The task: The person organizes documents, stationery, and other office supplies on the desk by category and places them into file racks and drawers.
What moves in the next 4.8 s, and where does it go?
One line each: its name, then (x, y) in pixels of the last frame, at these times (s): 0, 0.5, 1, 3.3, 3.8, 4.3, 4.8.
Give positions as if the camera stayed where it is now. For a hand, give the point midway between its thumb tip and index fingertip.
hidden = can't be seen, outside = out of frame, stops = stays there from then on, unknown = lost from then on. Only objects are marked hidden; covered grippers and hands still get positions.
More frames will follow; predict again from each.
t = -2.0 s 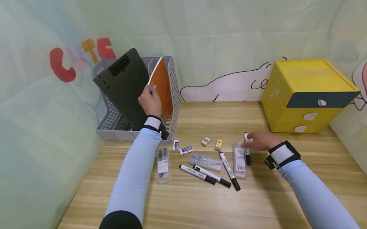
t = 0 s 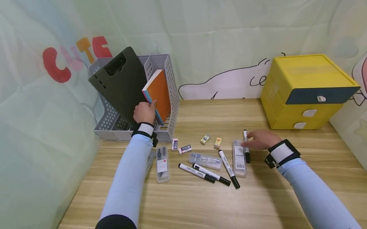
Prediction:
dark blue drawer: (322, 95) (322, 95) (322, 95) hidden hidden (320, 111) (320, 111)
left hand: (148, 106) (142, 99) (168, 96) (185, 130) (186, 128) (189, 130) (197, 140)

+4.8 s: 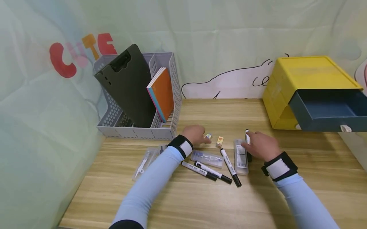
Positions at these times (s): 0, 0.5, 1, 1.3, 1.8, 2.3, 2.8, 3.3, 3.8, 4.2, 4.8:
yellow eraser with blue picture: (208, 137) (208, 137) (213, 135) (219, 136) (224, 132) (249, 107) (306, 88) hidden hidden hidden (311, 106)
left hand: (199, 139) (197, 140) (200, 137) (208, 139) (214, 134) (194, 124) (190, 123) (190, 124) (191, 126) (193, 126) (204, 135)
right hand: (238, 140) (232, 136) (223, 134) (217, 138) (221, 135) (247, 113) (301, 98) unknown

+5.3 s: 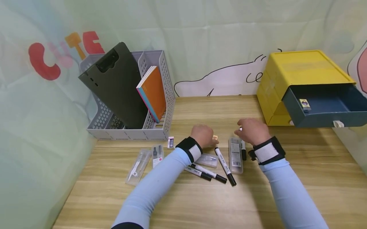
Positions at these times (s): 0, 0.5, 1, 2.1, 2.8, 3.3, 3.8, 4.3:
yellow eraser with orange picture: (215, 138) (215, 139) (215, 137) (221, 133) (228, 128) (240, 115) (258, 100) (295, 87)
left hand: (205, 142) (201, 141) (201, 138) (211, 134) (190, 127) stops
right hand: (229, 128) (227, 132) (224, 134) (218, 135) (225, 132) (237, 119) (255, 107) (290, 98)

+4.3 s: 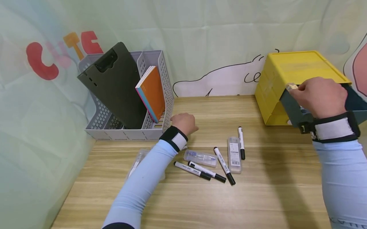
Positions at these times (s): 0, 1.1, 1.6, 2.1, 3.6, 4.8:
yellow eraser with orange picture: (292, 87) (307, 104) (307, 103) hidden (310, 105) (310, 105)
white eraser with navy sleeve: hidden hidden (183, 146) (183, 146) (187, 142) (207, 134)
left hand: (187, 126) (187, 127) (184, 127) (179, 133) (175, 141) (195, 136)
right hand: (288, 98) (309, 99) (310, 104) (291, 98) (230, 130) (219, 134)

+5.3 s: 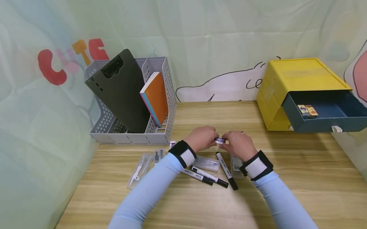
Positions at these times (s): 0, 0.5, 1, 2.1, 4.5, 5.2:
white eraser with navy sleeve: (220, 141) (221, 141) (228, 136) (257, 109) hidden (318, 111)
left hand: (208, 142) (209, 143) (189, 135) (185, 134) (185, 134) (175, 132)
right hand: (214, 144) (214, 144) (224, 142) (253, 116) (306, 105) (239, 128)

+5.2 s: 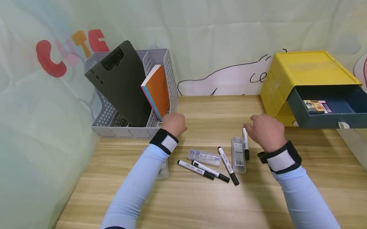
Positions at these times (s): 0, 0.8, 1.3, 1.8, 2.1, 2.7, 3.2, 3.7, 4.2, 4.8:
white eraser with navy sleeve: hidden hidden hidden (193, 132) (193, 132) (203, 131) (218, 136) (222, 138) (222, 138) (232, 133)
left hand: (177, 127) (176, 136) (183, 138) (182, 136) (182, 136) (188, 134) (202, 136) (209, 137) (208, 138) (188, 133)
right hand: (242, 123) (233, 136) (233, 136) (233, 137) (233, 137) (230, 138) (221, 137) (217, 142) (218, 142) (227, 139)

